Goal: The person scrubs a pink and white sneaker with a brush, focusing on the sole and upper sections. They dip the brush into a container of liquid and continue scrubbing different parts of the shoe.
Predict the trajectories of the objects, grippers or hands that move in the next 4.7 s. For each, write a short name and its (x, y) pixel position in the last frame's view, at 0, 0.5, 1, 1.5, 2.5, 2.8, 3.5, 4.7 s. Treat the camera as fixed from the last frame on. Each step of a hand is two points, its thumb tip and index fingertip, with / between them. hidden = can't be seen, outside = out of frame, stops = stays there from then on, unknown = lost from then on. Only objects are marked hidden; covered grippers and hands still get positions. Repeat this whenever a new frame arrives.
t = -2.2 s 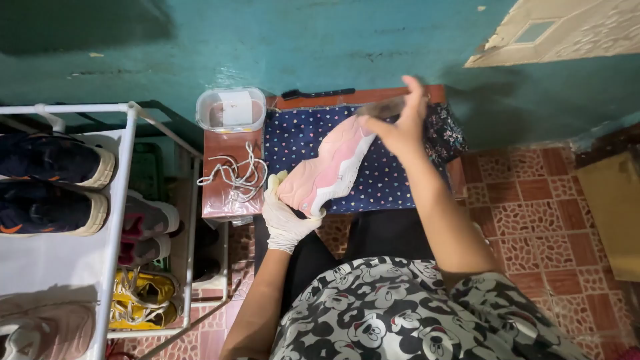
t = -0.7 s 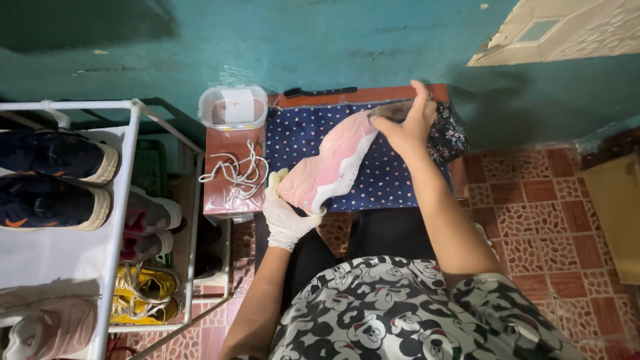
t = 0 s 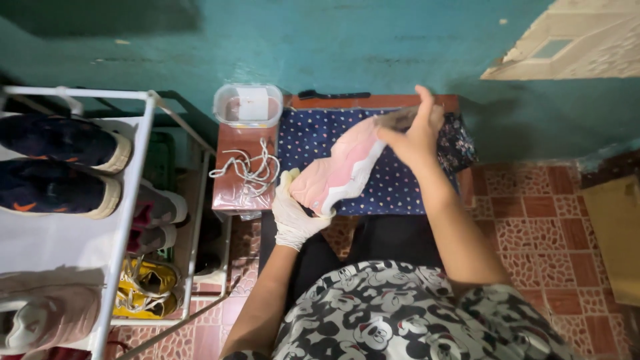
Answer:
wooden scrub brush: (398, 119) (372, 141) (388, 126) (384, 133) (388, 131) (394, 126) (392, 120) (395, 125)
right hand: (379, 134)/(416, 88) (357, 163)/(381, 120) (370, 141)/(398, 103) (370, 150)/(396, 105) (374, 151)/(401, 100) (378, 142)/(408, 96) (377, 132)/(415, 94) (375, 135)/(398, 122)

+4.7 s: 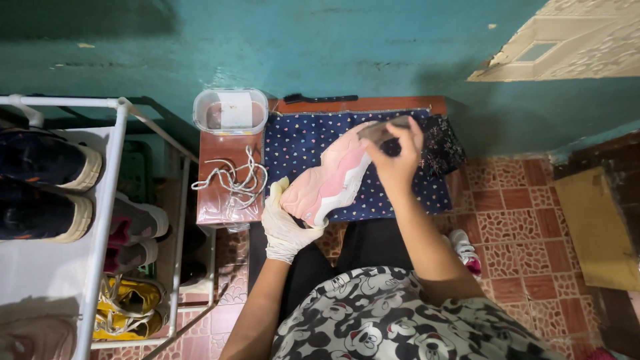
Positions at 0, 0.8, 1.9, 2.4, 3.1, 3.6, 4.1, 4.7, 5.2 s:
wooden scrub brush: (383, 130) (396, 126) (375, 130) (347, 154) (357, 160) (403, 125) (394, 130) (400, 128) (397, 126)
right hand: (363, 141)/(386, 127) (379, 127)/(400, 121) (350, 146)/(373, 125) (331, 175)/(343, 148) (339, 181)/(362, 147) (386, 127)/(428, 107) (371, 149)/(413, 111) (378, 148)/(420, 100) (376, 147)/(416, 98)

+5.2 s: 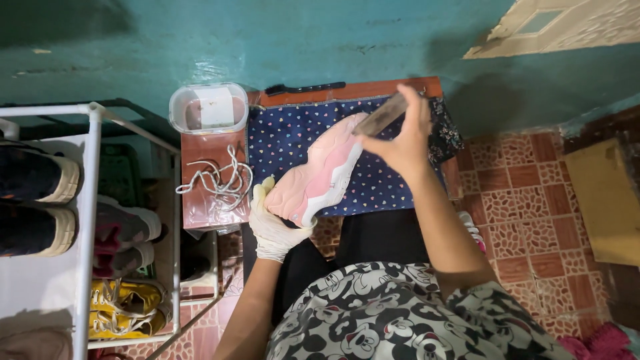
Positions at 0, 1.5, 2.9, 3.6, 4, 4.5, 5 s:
pink and white sneaker: (317, 172) (313, 172) (320, 166) (323, 157) (322, 158) (326, 153) (326, 147)
wooden scrub brush: (381, 116) (340, 162) (338, 175) (354, 153) (343, 169) (339, 171) (328, 175)
left hand: (310, 215)/(274, 182) (307, 214)/(273, 182) (320, 204)/(287, 190) (331, 205)/(279, 159) (335, 207)/(282, 161) (325, 197)/(277, 164) (327, 197)/(276, 164)
right hand: (361, 140)/(400, 84) (325, 183)/(339, 134) (322, 196)/(348, 153) (340, 175)/(369, 124) (326, 197)/(356, 141) (323, 190)/(349, 158) (312, 192)/(331, 155)

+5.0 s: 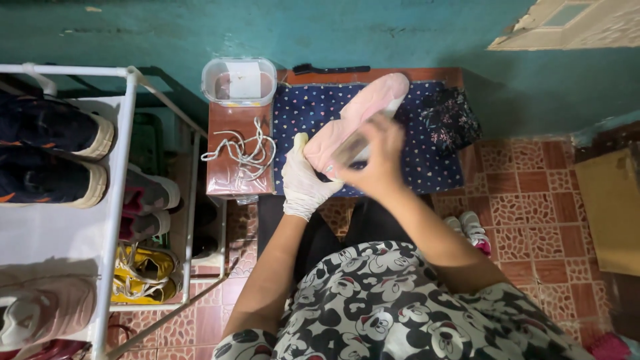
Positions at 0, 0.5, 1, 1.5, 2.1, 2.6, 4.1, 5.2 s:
pink and white sneaker: (351, 123) (351, 122) (356, 124) (354, 127) (355, 125) (355, 126) (351, 129) (349, 139)
wooden scrub brush: (353, 147) (350, 150) (351, 165) (369, 150) (374, 150) (355, 171) (386, 142) (367, 163)
left hand: (348, 173)/(301, 136) (346, 174)/(297, 136) (348, 178)/(301, 134) (345, 173)/(300, 138) (344, 174)/(299, 138) (349, 179)/(301, 136) (342, 188)/(301, 143) (340, 194)/(286, 143)
right hand: (335, 164)/(359, 126) (334, 166)/(345, 130) (337, 186)/(348, 153) (349, 171)/(373, 139) (353, 169)/(380, 138) (340, 192)/(354, 164) (365, 158)/(399, 128) (350, 188)/(369, 157)

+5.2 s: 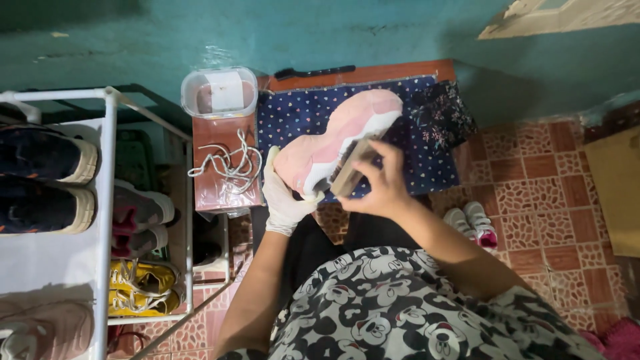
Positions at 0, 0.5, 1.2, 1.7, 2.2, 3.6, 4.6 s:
wooden scrub brush: (353, 167) (388, 134) (367, 153) (387, 137) (359, 159) (405, 117) (415, 112)
right hand: (339, 193)/(354, 162) (365, 150)/(400, 119) (346, 174)/(370, 146) (365, 153)/(399, 125) (347, 187)/(367, 147) (387, 134)/(425, 93) (394, 130)/(437, 91)

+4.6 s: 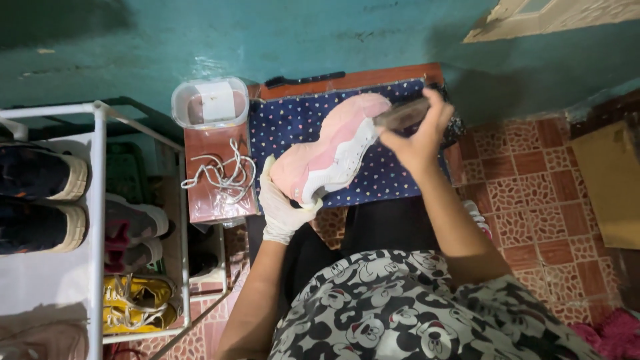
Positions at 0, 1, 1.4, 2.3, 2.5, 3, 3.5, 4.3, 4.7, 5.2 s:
wooden scrub brush: (402, 114) (370, 145) (354, 162) (355, 159) (341, 170) (333, 172) (357, 146) (367, 155) (348, 176) (377, 152)
left hand: (317, 204)/(272, 159) (317, 204)/(271, 159) (317, 203)/(272, 160) (327, 199)/(262, 161) (330, 196)/(264, 162) (332, 193)/(269, 155) (324, 203)/(268, 163) (328, 199)/(266, 160) (332, 203)/(269, 162) (325, 203)/(268, 161)
right hand: (383, 132)/(423, 92) (349, 168)/(378, 126) (338, 183)/(361, 141) (339, 180)/(366, 138) (329, 190)/(348, 156) (320, 193)/(342, 151) (341, 163)/(369, 124) (343, 175)/(373, 146) (336, 197)/(356, 175) (353, 169)/(388, 144)

